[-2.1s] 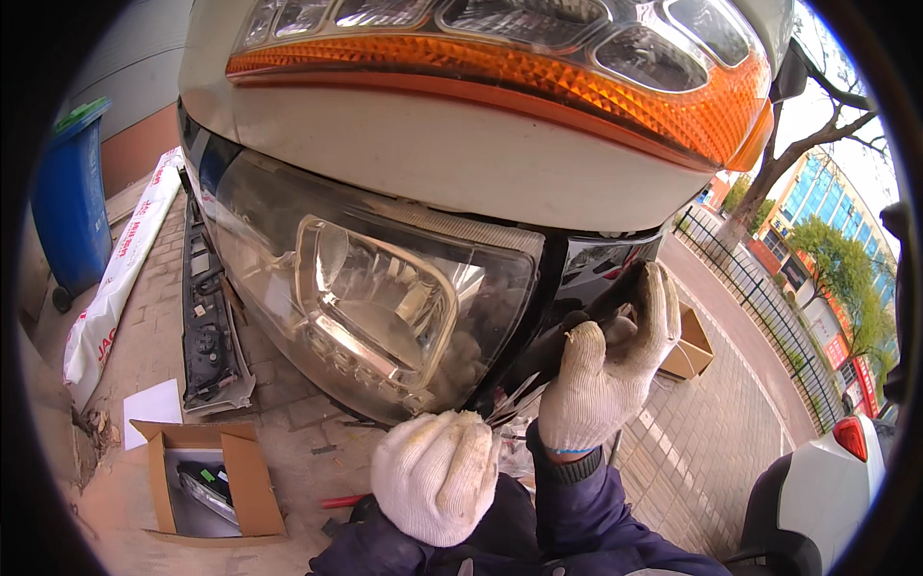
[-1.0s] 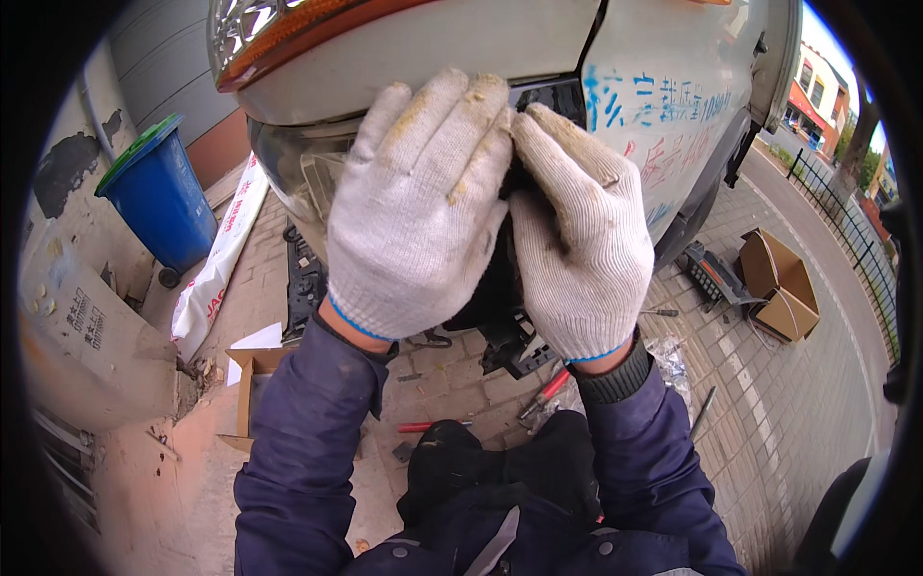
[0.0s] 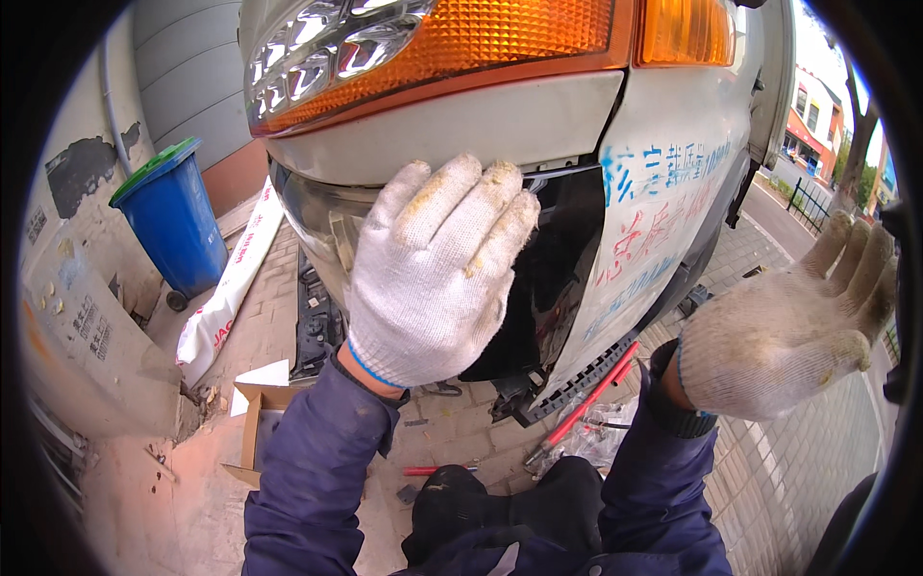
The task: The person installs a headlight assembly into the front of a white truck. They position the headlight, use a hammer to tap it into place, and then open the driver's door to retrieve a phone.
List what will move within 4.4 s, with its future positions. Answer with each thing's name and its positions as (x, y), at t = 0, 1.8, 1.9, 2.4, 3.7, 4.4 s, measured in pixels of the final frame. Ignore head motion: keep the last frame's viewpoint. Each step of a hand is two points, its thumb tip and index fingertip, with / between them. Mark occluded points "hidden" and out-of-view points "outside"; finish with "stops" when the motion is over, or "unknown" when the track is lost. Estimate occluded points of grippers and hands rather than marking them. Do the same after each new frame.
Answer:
headlight assembly with black side trim: (512, 281) (480, 279) (484, 285) (470, 268) (455, 247) (453, 256)
left hand: (489, 269)/(521, 206) (452, 250)/(492, 197) (453, 268)/(500, 215) (488, 287)/(498, 213) (457, 345)/(448, 281) (462, 342)/(461, 290)
right hand: (823, 318)/(869, 210) (515, 374)/(496, 394) (488, 378)/(476, 387) (450, 366)/(445, 382) (541, 380)/(573, 343) (513, 373)/(567, 326)

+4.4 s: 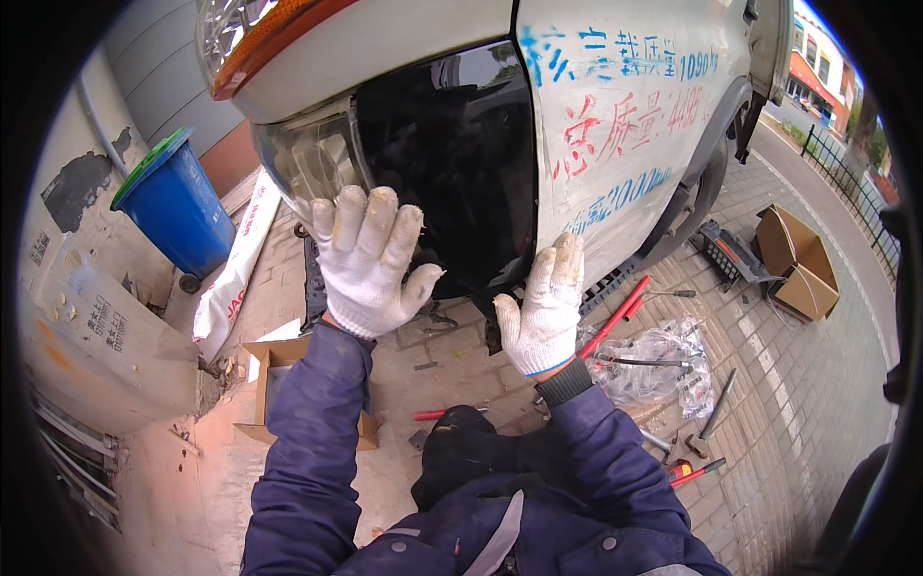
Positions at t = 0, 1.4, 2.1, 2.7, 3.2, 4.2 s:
claw hammer with grey handle: (656, 441) (656, 441) (656, 441) (660, 422) (659, 401) (585, 324)
headlight assembly with black side trim: (411, 173) (440, 177) (405, 171) (401, 169) (466, 213) (458, 216)
left hand: (433, 261)/(417, 203) (438, 224)/(402, 160) (446, 251)/(398, 180) (458, 272)/(417, 183) (465, 143)/(445, 53) (449, 149)/(456, 68)
right hand: (497, 296)/(545, 239) (640, 477)/(642, 478) (652, 426)/(636, 432) (709, 405)/(698, 409) (663, 370)/(634, 362) (567, 334)/(555, 337)

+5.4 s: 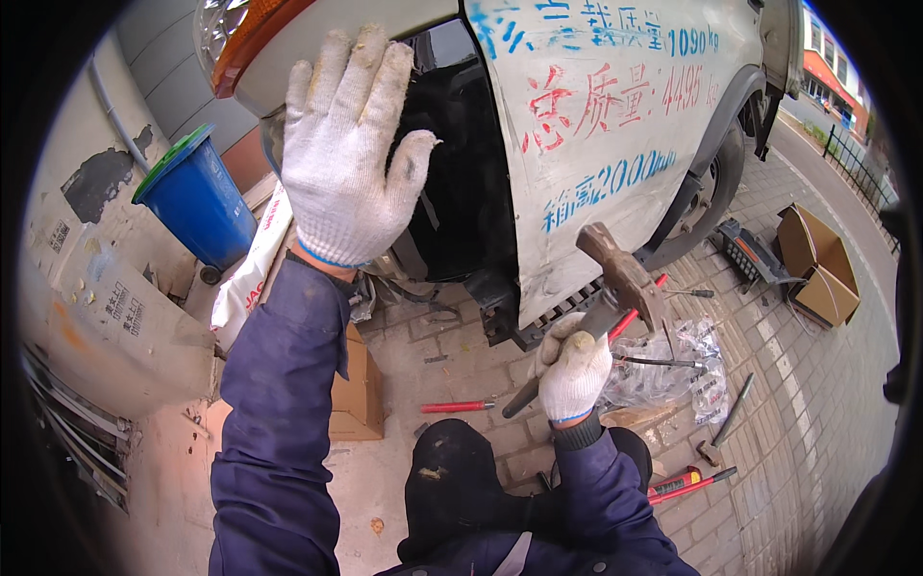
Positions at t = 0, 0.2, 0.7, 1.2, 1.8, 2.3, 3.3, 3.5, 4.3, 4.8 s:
claw hammer with grey handle: (594, 320) (552, 295) (563, 286) (597, 288) (579, 240) (579, 249) (579, 273) (587, 284) (569, 269) (580, 288)
right hand: (579, 323)/(559, 322) (553, 321)/(543, 322) (541, 301)/(540, 305) (577, 295)/(557, 292) (559, 258)/(554, 263) (544, 259)/(544, 258) (551, 289)/(551, 282) (562, 301)/(559, 290) (545, 290)/(548, 279) (548, 296)/(546, 291)

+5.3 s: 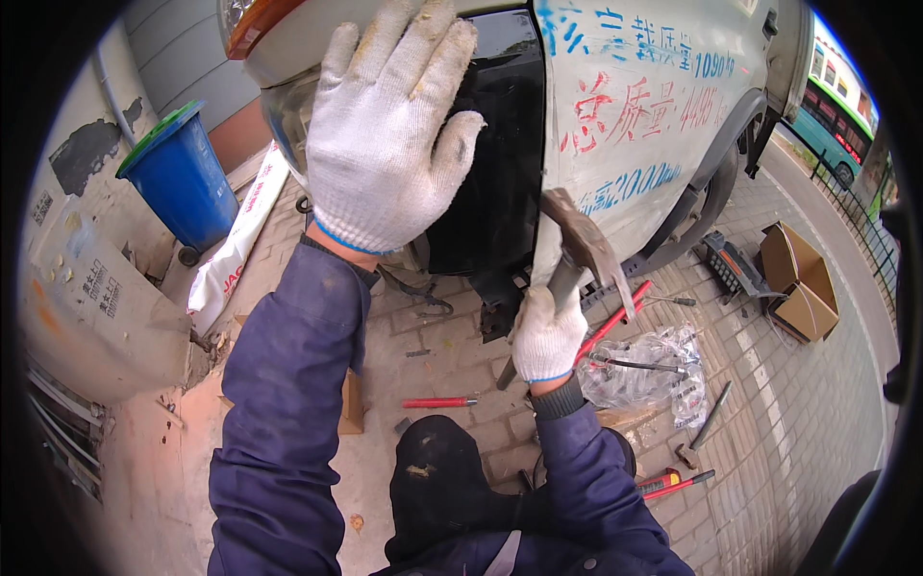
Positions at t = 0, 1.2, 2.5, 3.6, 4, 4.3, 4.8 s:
claw hammer with grey handle: (564, 279) (574, 358) (563, 368) (640, 454) (632, 437) (614, 431) (511, 396)
headlight assembly with black side trim: (473, 180) (459, 170) (375, 214) (410, 136) stops
left hand: (452, 120)/(468, 28) (439, 108)/(465, 31) (491, 151)/(524, 99) (455, 257)/(466, 265) (464, 262)/(463, 262) stops
right hand: (544, 299)/(544, 294) (562, 390)/(541, 395) (556, 382)/(510, 393) (625, 466)/(581, 471) (612, 452)/(569, 461) (596, 446)/(551, 459) (485, 428)/(485, 442)

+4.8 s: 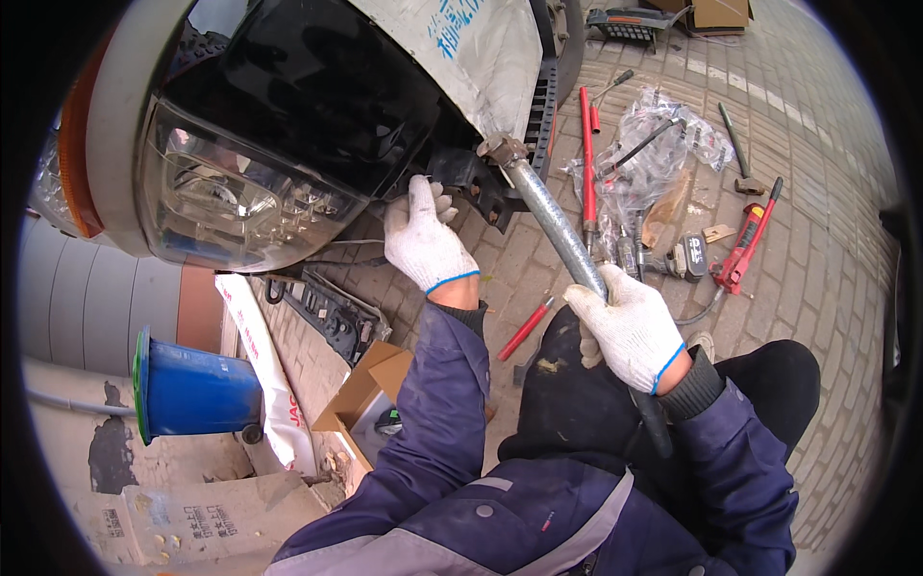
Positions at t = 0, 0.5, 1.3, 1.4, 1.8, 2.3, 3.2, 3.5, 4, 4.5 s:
claw hammer with grey handle: (564, 242) (568, 246) (482, 219) (483, 217) (467, 219) (456, 223) (479, 243) (467, 245) (467, 239) (482, 243)
headlight assembly with black side trim: (274, 144) (279, 138) (281, 137) (281, 135) (281, 136) (274, 138) (244, 156) (239, 157) (249, 152) (262, 157)
left hand: (415, 180)/(421, 184) (401, 181)/(409, 182) (408, 178)/(422, 181) (409, 178)/(421, 180) (410, 176)/(417, 179) (404, 181)/(414, 181) (386, 195)/(393, 194) (384, 197)/(397, 198) (389, 181)/(418, 197) (405, 199)/(403, 165)
right hand: (571, 291)/(585, 305) (572, 300)/(586, 245) (460, 259)/(483, 234) (460, 255)/(485, 229) (441, 250)/(460, 237) (431, 262)/(447, 250) (463, 268)/(479, 259) (463, 270)/(476, 260) (464, 269)/(476, 260) (473, 269)/(487, 260)

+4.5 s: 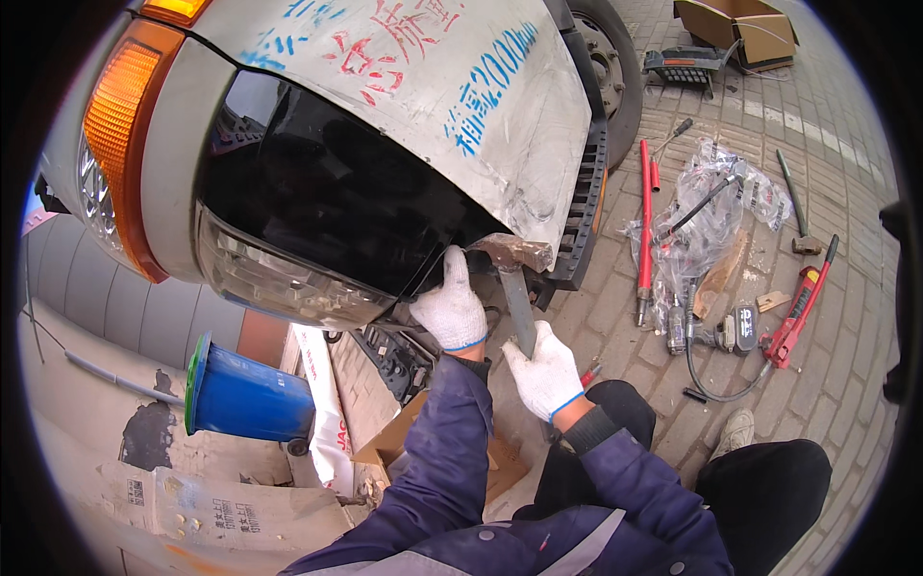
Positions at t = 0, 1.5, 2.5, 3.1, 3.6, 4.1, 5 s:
claw hammer with grey handle: (521, 320) (553, 276) (538, 272) (574, 270) (546, 265) (530, 282) (541, 281)
headlight assembly with black side trim: (317, 223) (347, 206) (352, 205) (351, 204) (345, 206) (347, 209) (356, 204)
left hand: (449, 273)/(447, 242) (475, 268)/(474, 235) (480, 264)/(478, 237) stops
right hand: (509, 345)/(525, 336) (521, 305)/(508, 317) (525, 287)/(517, 309) (528, 289)/(516, 314) (545, 280)/(533, 306) (537, 285)/(523, 314) (538, 288)/(528, 313)

